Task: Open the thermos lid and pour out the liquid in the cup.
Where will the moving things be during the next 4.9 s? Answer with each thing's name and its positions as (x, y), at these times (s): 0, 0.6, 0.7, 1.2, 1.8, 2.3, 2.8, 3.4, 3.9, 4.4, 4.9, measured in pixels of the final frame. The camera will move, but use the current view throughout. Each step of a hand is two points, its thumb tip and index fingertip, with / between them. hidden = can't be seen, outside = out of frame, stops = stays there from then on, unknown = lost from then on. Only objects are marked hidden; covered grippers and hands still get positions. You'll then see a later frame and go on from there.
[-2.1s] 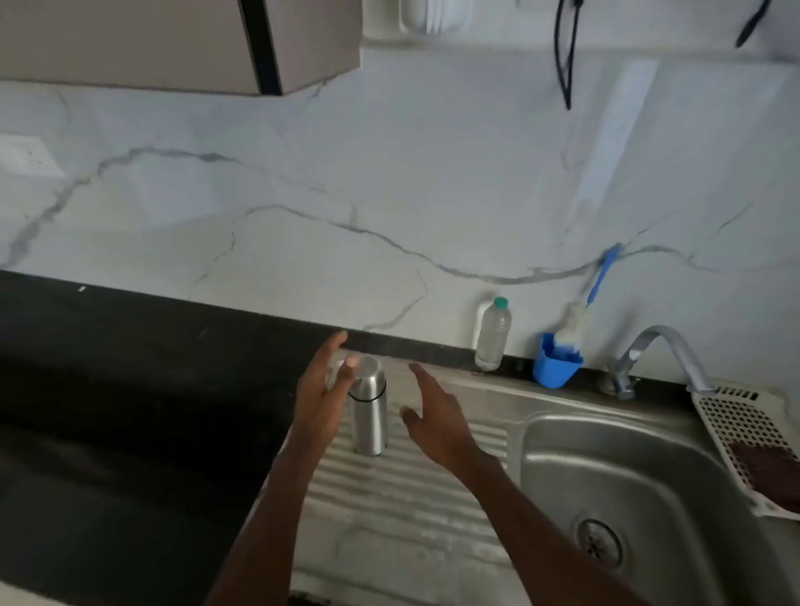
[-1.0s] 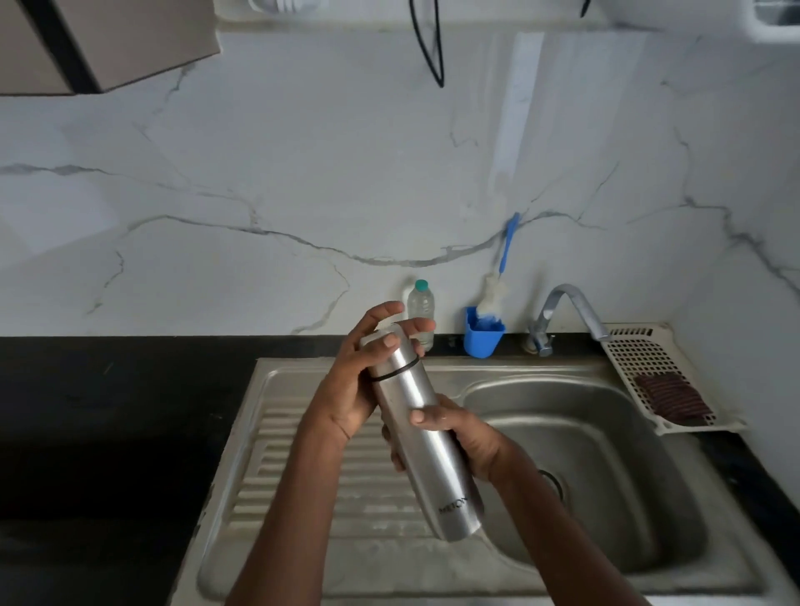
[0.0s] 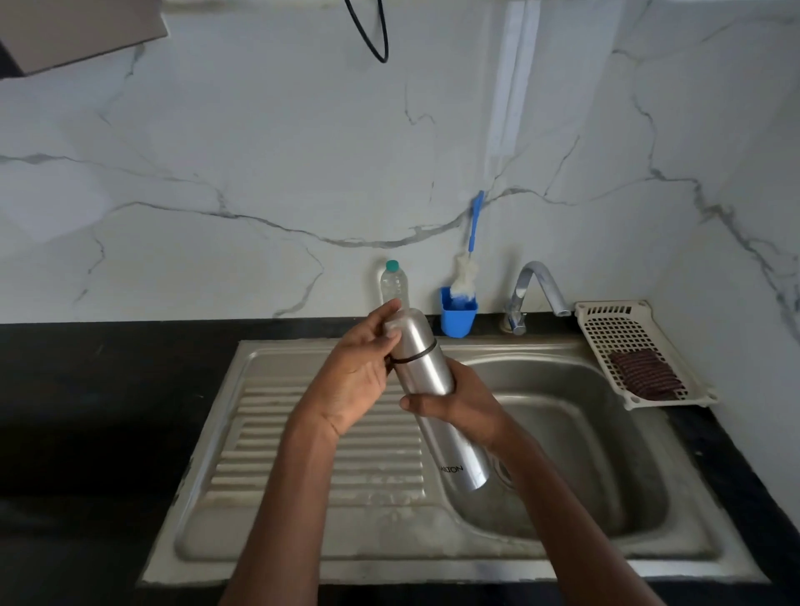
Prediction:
steel thermos body: (441, 419) (364, 407) (354, 411) (327, 421) (365, 437) (457, 426) (504, 456) (478, 436) (412, 417) (397, 414) (415, 407)
steel thermos cup lid: (410, 335) (279, 328) (258, 359) (261, 430) (254, 433) stops
black thermos stopper: hidden (326, 356) (321, 357) (299, 372) (330, 372) (413, 353) (459, 367) (429, 368) (343, 349) (301, 417) (303, 427)
left hand: (401, 339)/(399, 308) (299, 343)/(271, 317) (281, 370)/(252, 339) (275, 443)/(252, 412) (333, 347)/(349, 331) (440, 339)/(440, 334) (480, 380)/(472, 340) (446, 384)/(428, 342) (354, 351)/(341, 328) (316, 427)/(299, 408) (320, 433)/(290, 409)
right hand: (402, 403)/(408, 370) (328, 417)/(346, 380) (318, 419)/(338, 383) (294, 432)/(313, 397) (339, 445)/(337, 415) (421, 435)/(429, 399) (475, 451)/(464, 425) (436, 439)/(438, 398) (377, 429)/(387, 392) (372, 429)/(381, 391) (405, 425)/(401, 385)

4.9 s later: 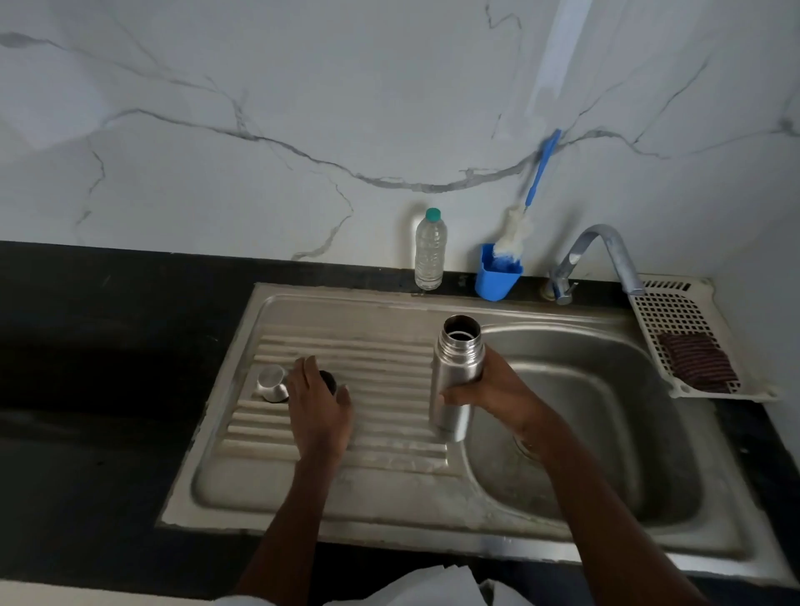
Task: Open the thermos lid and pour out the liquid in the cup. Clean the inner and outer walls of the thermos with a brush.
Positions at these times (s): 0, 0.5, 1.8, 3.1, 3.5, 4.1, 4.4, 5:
steel thermos body: (455, 381) (507, 365) (566, 398) (442, 333) (363, 358) stops
left hand: (344, 392)/(313, 364) (439, 390)/(423, 355) (460, 405)/(452, 363) (475, 339)/(437, 301) (398, 351)/(352, 318) (396, 351)/(334, 308) (380, 326)/(322, 295) (471, 371)/(456, 332)
right hand: (445, 401)/(441, 354) (501, 394)/(508, 347) (564, 381)/(564, 372) (506, 357)/(475, 397) (467, 361)/(456, 389) (448, 375)/(446, 386) (464, 373)/(462, 376) (525, 366)/(516, 341)

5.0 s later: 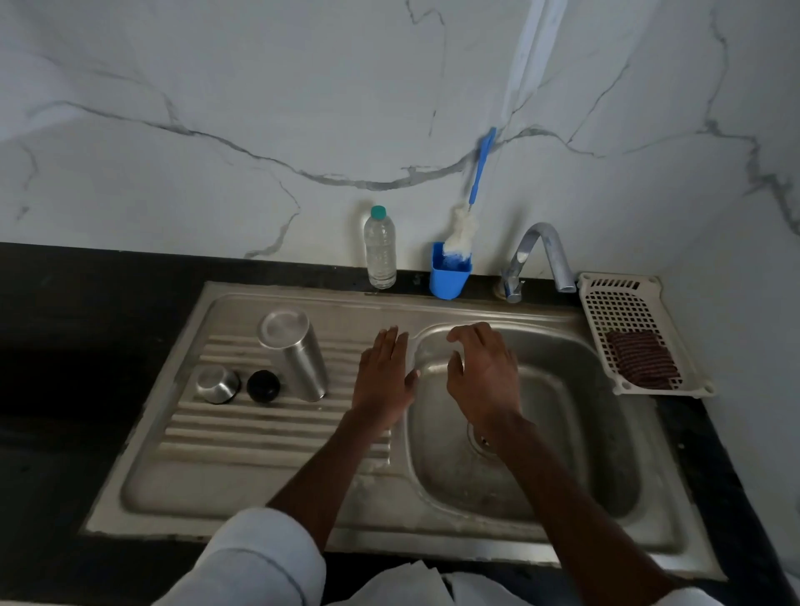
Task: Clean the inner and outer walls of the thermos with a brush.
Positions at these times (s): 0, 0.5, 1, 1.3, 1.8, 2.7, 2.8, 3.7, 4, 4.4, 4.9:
steel thermos body: (295, 355) (295, 355) (295, 355) (295, 355) (295, 355) (295, 355) (295, 355) (337, 280) (375, 285) (388, 301) (404, 313)
blue and white bottle brush: (469, 211) (469, 211) (469, 209) (495, 202) (564, 257) (499, 386) (502, 380) (477, 384) (489, 385) (476, 361) (466, 377)
left hand: (415, 369)/(402, 331) (424, 374)/(404, 329) (426, 376)/(405, 330) (425, 371)/(403, 329) (416, 364)/(405, 344) (318, 393)/(285, 381) (327, 380)/(274, 356) (334, 250)/(326, 261) (381, 257)/(370, 271) (392, 273)/(377, 291) (405, 286)/(389, 300)
right hand: (461, 364)/(452, 339) (492, 239)/(467, 220) (488, 210)/(480, 219) (515, 195)/(505, 199) (588, 256)/(596, 252) (511, 407)/(519, 435) (506, 394)/(516, 428) (510, 427)/(507, 444) (514, 409)/(519, 426) (506, 387)/(506, 378) (487, 379)/(488, 397)

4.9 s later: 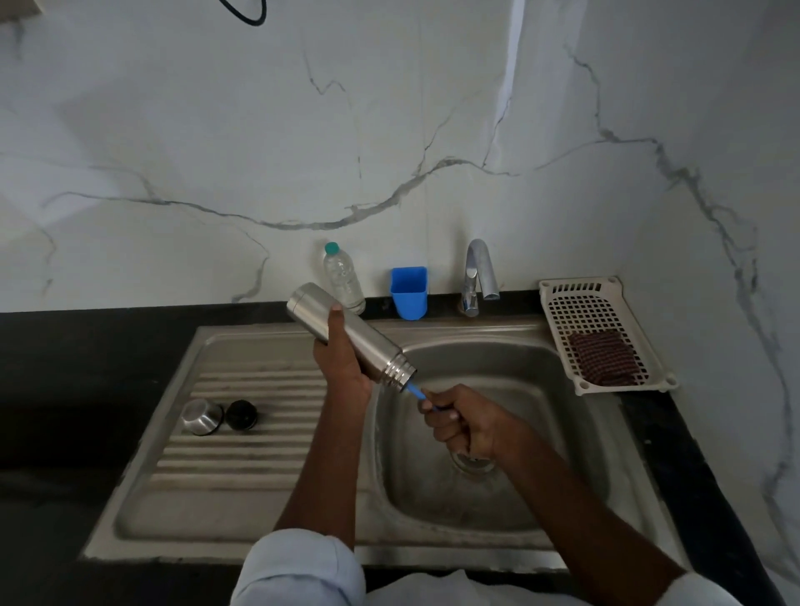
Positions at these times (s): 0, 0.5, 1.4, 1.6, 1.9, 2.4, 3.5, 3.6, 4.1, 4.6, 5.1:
steel thermos body: (351, 335) (335, 339) (301, 326) (318, 332) (313, 340) (312, 334) (307, 344) (317, 342) (302, 347) (307, 350) (335, 357)
blue and white bottle brush: (411, 389) (407, 390) (414, 382) (402, 374) (407, 378) (414, 374) (418, 377) (407, 375) (422, 376) (416, 379) (407, 377)
left hand: (344, 310)/(339, 324) (329, 314)/(325, 329) (280, 307)/(297, 314) (301, 311)/(313, 321) (298, 318)/(304, 331) (297, 311)/(302, 323) (290, 315)/(296, 335) (295, 312)/(301, 333) (288, 320)/(295, 335) (291, 330)/(295, 347) (311, 327)/(316, 349)
right hand: (429, 389)/(427, 405) (419, 377)/(422, 404) (451, 399)/(451, 411) (431, 376)/(433, 398) (443, 378)/(449, 394) (444, 375)/(454, 396) (451, 375)/(465, 396) (440, 372)/(452, 392) (451, 370)/(459, 389) (444, 373)/(448, 392) (406, 373)/(417, 385)

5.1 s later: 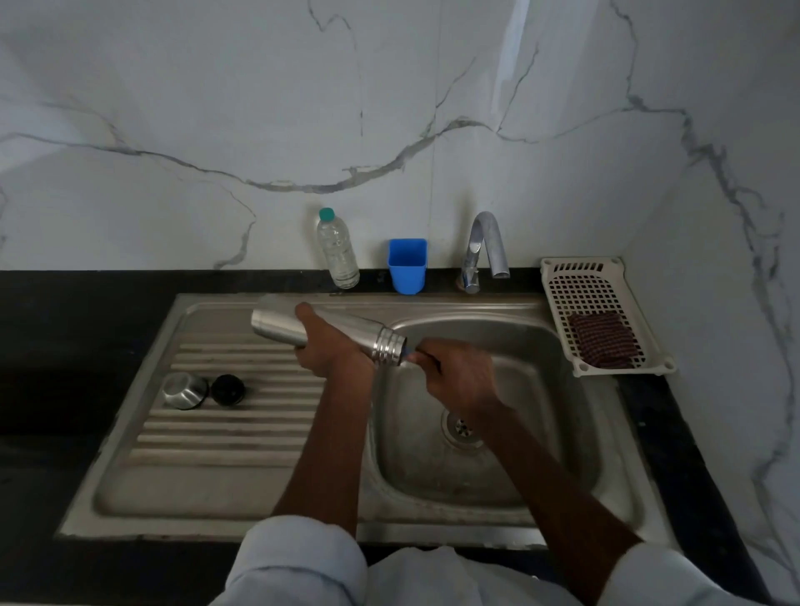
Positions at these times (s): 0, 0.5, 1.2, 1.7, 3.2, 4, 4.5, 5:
steel thermos body: (330, 334) (328, 317) (320, 306) (312, 305) (326, 309) (326, 310) (296, 312) (300, 318)
left hand: (306, 301)/(309, 325) (308, 291)/(321, 301) (303, 283)/(315, 292) (295, 282)/(308, 291) (310, 280)/(319, 293) (306, 288)/(315, 299) (280, 292)/(289, 301) (288, 296)/(294, 307)
right hand: (409, 354)/(418, 366) (409, 360)/(402, 372) (420, 360)/(417, 353) (406, 374)/(408, 375) (421, 375)/(422, 360) (425, 365)/(424, 376) (461, 366)/(467, 384) (449, 372)/(462, 392)

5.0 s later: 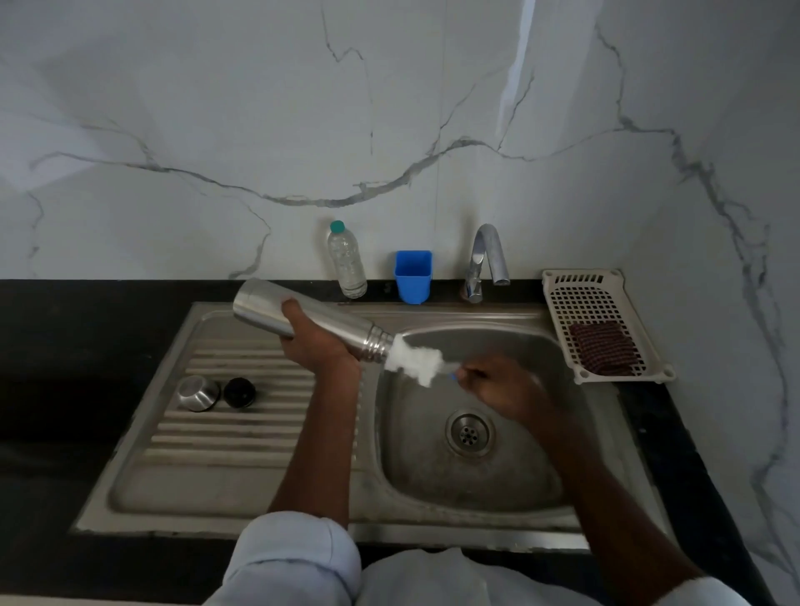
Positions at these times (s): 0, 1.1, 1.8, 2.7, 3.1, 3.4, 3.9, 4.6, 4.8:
steel thermos body: (311, 321) (341, 316) (343, 312) (330, 313) (282, 307) (324, 300) (274, 261) (374, 359) (366, 361)
blue and white bottle brush: (425, 364) (422, 362) (420, 362) (430, 358) (439, 361) (428, 351) (471, 341) (442, 376) (450, 371)
left hand: (301, 300)/(306, 312) (329, 292)/(335, 303) (330, 288)/(332, 299) (315, 289)/(321, 299) (272, 285)/(279, 298) (310, 275)/(315, 287) (276, 240)/(269, 254) (364, 324)/(389, 332) (360, 327)/(383, 339)
right hand: (452, 374)/(465, 394) (432, 360)/(433, 384) (419, 373)/(421, 367) (459, 357)/(460, 376) (491, 369)/(491, 385) (458, 353)/(458, 369) (508, 375)/(498, 383) (464, 417)/(459, 384) (468, 390)/(462, 383)

